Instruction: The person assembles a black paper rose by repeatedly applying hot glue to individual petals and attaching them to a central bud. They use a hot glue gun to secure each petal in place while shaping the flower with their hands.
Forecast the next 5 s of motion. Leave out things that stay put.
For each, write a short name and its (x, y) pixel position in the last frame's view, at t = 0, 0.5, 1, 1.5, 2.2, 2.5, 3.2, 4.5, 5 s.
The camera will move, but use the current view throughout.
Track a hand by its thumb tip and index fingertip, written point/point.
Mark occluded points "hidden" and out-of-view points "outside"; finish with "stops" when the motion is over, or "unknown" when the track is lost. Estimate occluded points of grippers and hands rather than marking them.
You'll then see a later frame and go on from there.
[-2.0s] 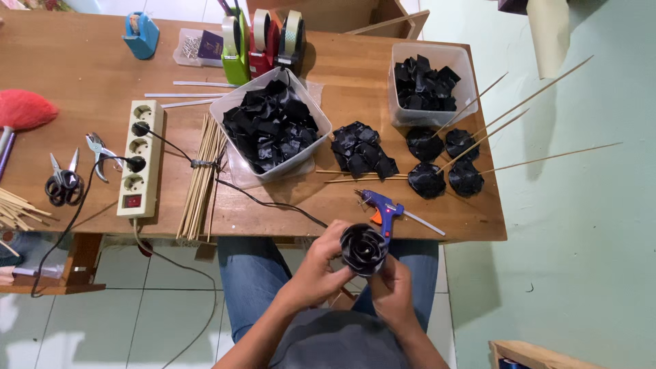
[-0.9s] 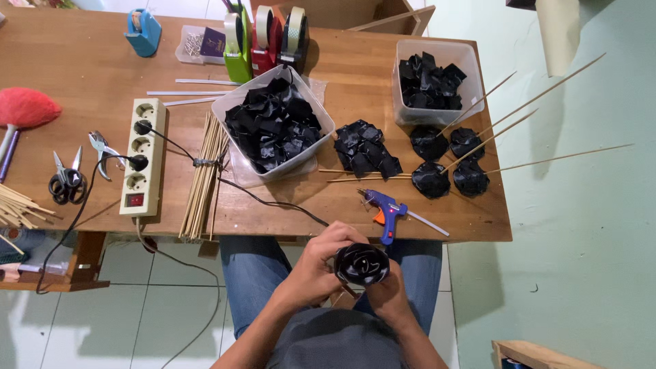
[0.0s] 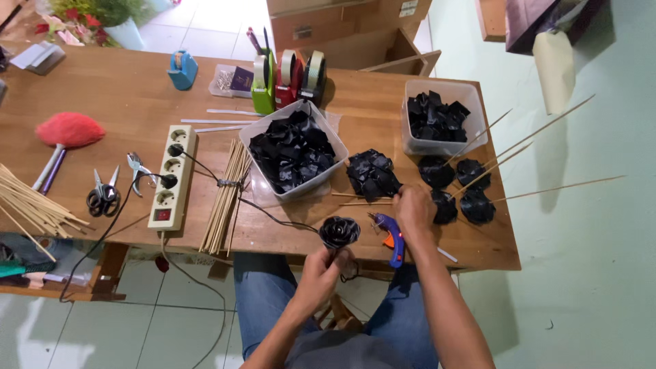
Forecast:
black rose on a wooden stick: (339, 233) (349, 235) (362, 281) (370, 300) (369, 304) (347, 253) (308, 226) stops
blue hot glue gun: (392, 229) (392, 229) (392, 229) (392, 229) (392, 229) (392, 229) (394, 229) (389, 271) (398, 268)
black petal: (392, 190) (381, 245) (390, 255) (388, 259) (387, 260) (385, 265) (352, 239) stops
left hand: (345, 251)/(353, 260) (350, 248)/(348, 258) (373, 278)/(364, 279) (377, 296)/(370, 287) (376, 295)/(370, 291) (374, 264)/(351, 280) (340, 241)/(341, 240) stops
right hand: (398, 195)/(400, 197) (396, 237)/(392, 244) (406, 246)/(400, 260) (404, 250)/(405, 266) (403, 251)/(402, 266) (400, 253)/(393, 268) (395, 251)/(404, 247) (375, 272)/(389, 282) (385, 269)/(400, 284)

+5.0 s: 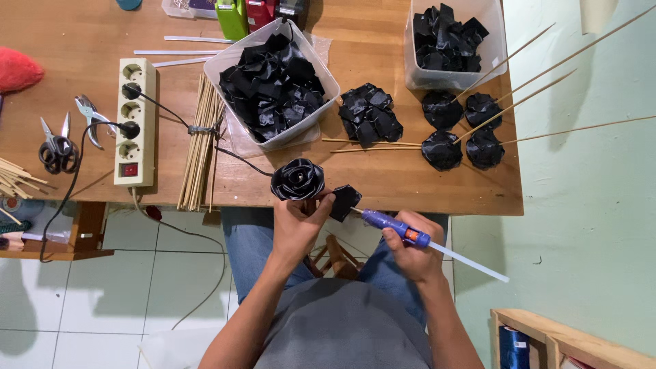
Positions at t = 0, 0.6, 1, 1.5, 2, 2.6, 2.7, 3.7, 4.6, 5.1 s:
black rose on a wooden stick: (297, 181) (323, 197) (339, 213) (376, 248) (528, 215) (450, 232) (443, 229) (398, 226) (388, 229) (384, 221)
blue hot glue gun: (398, 228) (405, 219) (400, 178) stops
black petal: (344, 201) (355, 212) (368, 233) (388, 291) (367, 252) (375, 204) (379, 204) (385, 206) hidden hidden
left hand: (328, 200)/(331, 196) (339, 198)/(331, 218) (359, 222)/(342, 226) (381, 275)/(388, 248) (364, 242)/(370, 241) (359, 196)/(361, 195) (363, 194)/(366, 193) (373, 212)/(374, 195) (382, 221)/(394, 199) (376, 222)/(382, 206)
right hand: (382, 227)/(398, 241) (391, 218)/(404, 236) (402, 187)/(397, 195) (368, 268)/(352, 229) (483, 220)/(474, 221) (467, 219)/(441, 212) (465, 216)/(430, 206) (408, 215)/(401, 207) (403, 214)/(398, 212) (410, 210)/(403, 206)

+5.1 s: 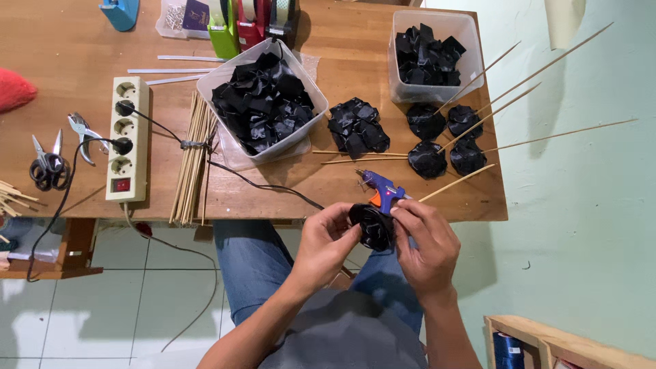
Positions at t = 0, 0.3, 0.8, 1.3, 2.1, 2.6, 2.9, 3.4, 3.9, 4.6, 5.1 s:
black rose on a wooden stick: (372, 228) (372, 227) (389, 235) (377, 248) (372, 245) (367, 251) (367, 247) (368, 239) (370, 238) (385, 247) (380, 262)
left hand: (364, 228)/(370, 213) (364, 229)/(370, 212) (344, 237)/(368, 209) (343, 235)/(355, 226) (364, 227)/(380, 219) (369, 230)/(363, 228) (366, 228)/(350, 228) (363, 220)/(362, 220) (360, 224)/(350, 221) (363, 237)/(381, 224) (381, 260)/(380, 245)
right hand: (396, 216)/(389, 212) (395, 218)/(388, 213) (398, 227)/(392, 226) (393, 254)/(382, 231) (388, 240)/(381, 228) (385, 237)/(378, 234) (382, 229)/(375, 229) (385, 228)/(377, 226) (387, 226)/(378, 224) (401, 257)/(389, 231) (380, 252)/(374, 246)

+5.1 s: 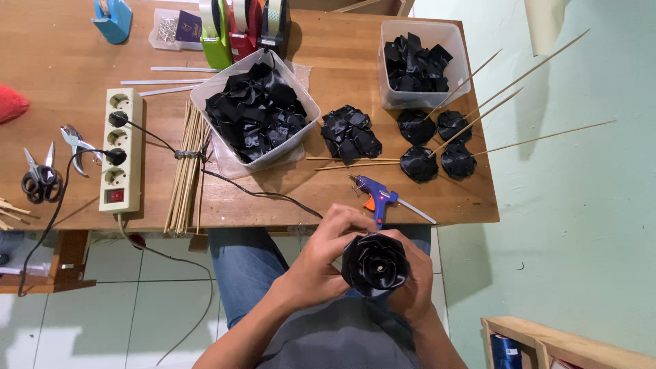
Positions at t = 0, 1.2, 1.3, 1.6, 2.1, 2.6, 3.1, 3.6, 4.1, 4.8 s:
black rose on a wooden stick: (374, 264) (372, 269) (372, 269) (370, 268) (266, 234) (266, 183) (294, 175) (264, 172) (284, 174) (289, 174)
blue hot glue gun: (378, 192) (378, 192) (378, 192) (378, 192) (378, 192) (378, 192) (376, 188) (376, 200) (376, 230) (371, 234)
black petal: hidden hidden hidden hidden (364, 145) (372, 140) (333, 199) (317, 196) (330, 206) (331, 204)
left hand: (375, 262)/(374, 247) (370, 262)/(370, 253) (371, 262)/(371, 253) (369, 262)/(371, 254) (303, 237)/(311, 237) (298, 202)/(305, 198) (325, 192)/(318, 209) (301, 189)/(302, 189) (316, 198)/(315, 199) (318, 199)/(319, 199)
right hand: (375, 254)/(369, 249) (372, 256)/(365, 249) (373, 255)/(366, 250) (373, 252)/(367, 261) (370, 153)/(372, 144) (383, 139)/(378, 139) (381, 201)/(393, 211) (379, 230)/(379, 208) (368, 239)/(362, 239) (361, 241)/(373, 246)

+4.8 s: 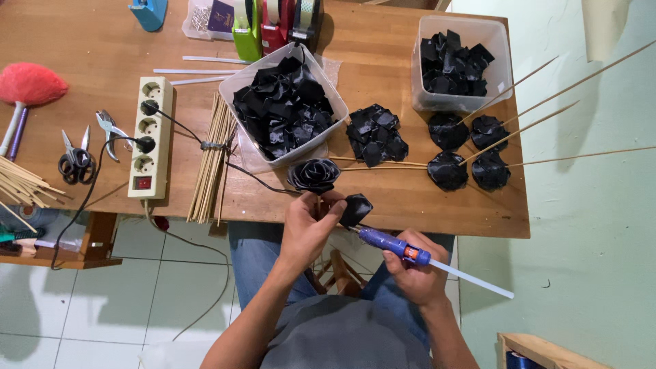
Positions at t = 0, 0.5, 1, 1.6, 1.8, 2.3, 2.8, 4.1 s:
black rose on a wooden stick: (314, 175) (315, 179) (343, 196) (401, 253) (451, 237) (499, 249) (444, 252) (393, 239)
blue hot glue gun: (396, 246) (416, 238) (415, 207) (404, 195) stops
black petal: (355, 209) (356, 214) (370, 234) (401, 314) (397, 303) (378, 231) (409, 212) (383, 219)
left hand: (342, 203)/(343, 203) (343, 208)/(346, 204) (362, 228)/(347, 239) (402, 299)/(398, 300) (398, 286)/(399, 289) (364, 221)/(364, 226) (388, 208)/(388, 212) (373, 234)/(387, 219)
right hand: (384, 251)/(395, 257) (405, 239)/(416, 254) (420, 209)/(407, 224) (383, 282)/(371, 241) (426, 251)/(423, 248) (541, 255)/(488, 222) (461, 239)/(437, 225) (414, 230)/(413, 220)

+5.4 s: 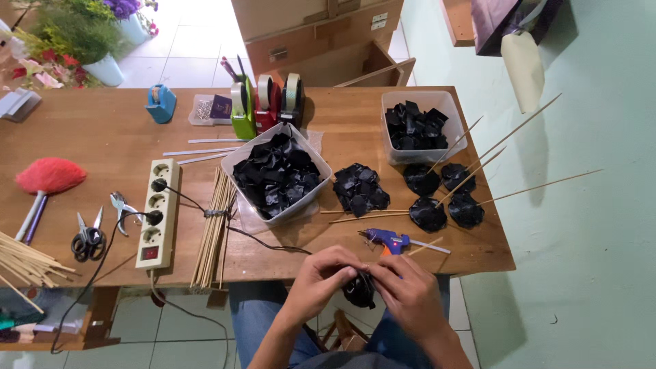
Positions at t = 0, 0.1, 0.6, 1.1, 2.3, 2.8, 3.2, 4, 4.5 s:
black rose on a wooden stick: (359, 288) (357, 289) (379, 299) (373, 305) (352, 280) (316, 254) (312, 244) (306, 239) (319, 247)
blue hot glue gun: (390, 239) (390, 239) (390, 239) (390, 239) (390, 239) (390, 239) (390, 239) (390, 242) (396, 282)
black petal: hidden hidden hidden hidden hidden (366, 203) (352, 245) (341, 251) (350, 263)
left hand: (356, 270)/(365, 270) (358, 267)/(360, 275) (363, 298)/(376, 278) (355, 294)/(371, 267) (346, 296)/(350, 291) (328, 273)/(333, 277) (338, 253)/(340, 252) (329, 252)/(330, 242) (339, 257)/(336, 246)
right hand: (369, 274)/(366, 266) (372, 279)/(367, 270) (376, 306)/(381, 296) (370, 292)/(368, 292) (353, 295)/(359, 289) (363, 209)/(371, 196) (357, 250)/(356, 248) (399, 266)/(403, 251) (389, 290)/(377, 289)

